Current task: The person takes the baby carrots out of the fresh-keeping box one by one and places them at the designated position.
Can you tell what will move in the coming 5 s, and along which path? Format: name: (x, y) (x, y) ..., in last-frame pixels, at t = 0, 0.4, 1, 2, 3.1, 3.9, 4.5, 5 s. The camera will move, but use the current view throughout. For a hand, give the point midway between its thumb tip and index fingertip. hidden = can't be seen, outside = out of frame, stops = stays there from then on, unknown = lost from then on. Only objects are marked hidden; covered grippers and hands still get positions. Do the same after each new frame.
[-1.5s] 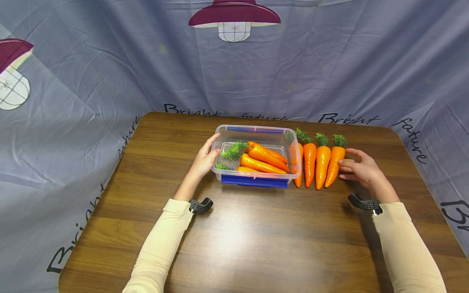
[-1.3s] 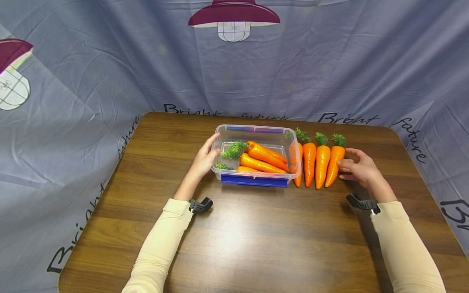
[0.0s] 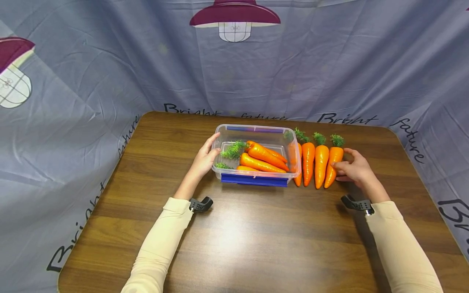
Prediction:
orange toy carrot with bushy green top: (264, 155) (264, 155) (264, 155) (264, 155) (263, 154) (266, 152) (276, 138) (299, 134)
right hand: (344, 157) (350, 152) (336, 132) (277, 132) (263, 151) (264, 144) (280, 123) (307, 117)

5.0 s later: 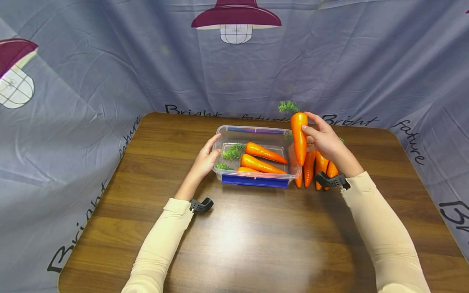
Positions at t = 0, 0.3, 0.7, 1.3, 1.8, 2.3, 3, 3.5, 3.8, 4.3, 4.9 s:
orange toy carrot with bushy green top: (300, 135) (321, 140) (337, 148) (350, 161) (350, 166) (348, 170) stops
right hand: (308, 118) (330, 125) (347, 135) (361, 149) (361, 156) (360, 161) (362, 161) (367, 157) (362, 144) (310, 132) (264, 151)

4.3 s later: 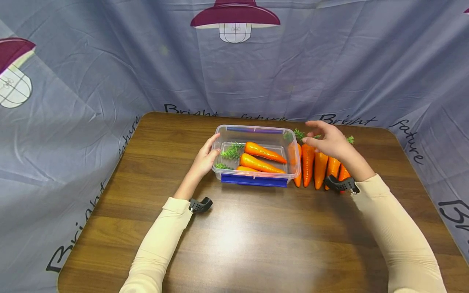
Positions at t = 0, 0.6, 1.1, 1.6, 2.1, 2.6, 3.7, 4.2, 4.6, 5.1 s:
orange toy carrot with green top: (258, 164) (258, 164) (253, 163) (254, 163) (261, 157) (275, 140) (337, 151) (355, 156) (360, 163) (364, 171)
right hand: (309, 131) (263, 150) (252, 159) (252, 159) (257, 149) (274, 127) (346, 132) (369, 140) unknown

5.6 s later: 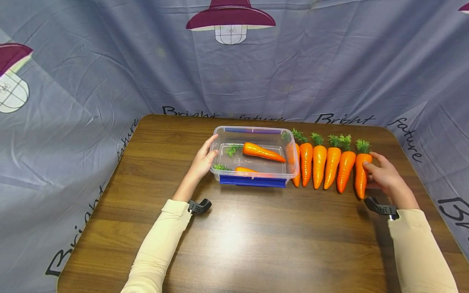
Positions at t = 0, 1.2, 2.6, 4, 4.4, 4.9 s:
orange toy carrot with green top: (250, 172) (250, 172) (250, 172) (259, 167) (260, 164) (282, 141)
right hand: (375, 158) (381, 152) (250, 166) (258, 162) (259, 159) (285, 129)

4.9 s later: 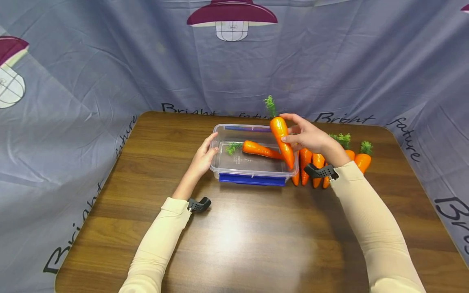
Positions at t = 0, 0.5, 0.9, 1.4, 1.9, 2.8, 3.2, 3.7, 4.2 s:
orange toy carrot with green top: (282, 139) (318, 142) (355, 158) (378, 167) (376, 171) stops
right hand: (286, 127) (325, 131) (361, 148) (385, 158) (386, 161) (388, 165) (396, 158) (364, 130) (300, 122)

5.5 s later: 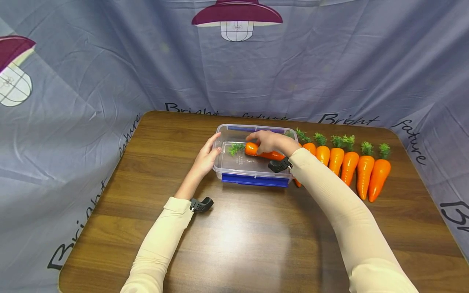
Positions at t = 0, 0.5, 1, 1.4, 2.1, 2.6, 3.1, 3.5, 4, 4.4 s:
orange toy carrot with green top: (262, 152) (262, 151) (264, 141) (281, 132) (262, 158) (262, 158) (261, 158) (261, 158) (263, 156) (264, 151)
right hand: (257, 147) (256, 145) (260, 129) (286, 115) (270, 138) (260, 149) (262, 152) (261, 153) (261, 151) (262, 144)

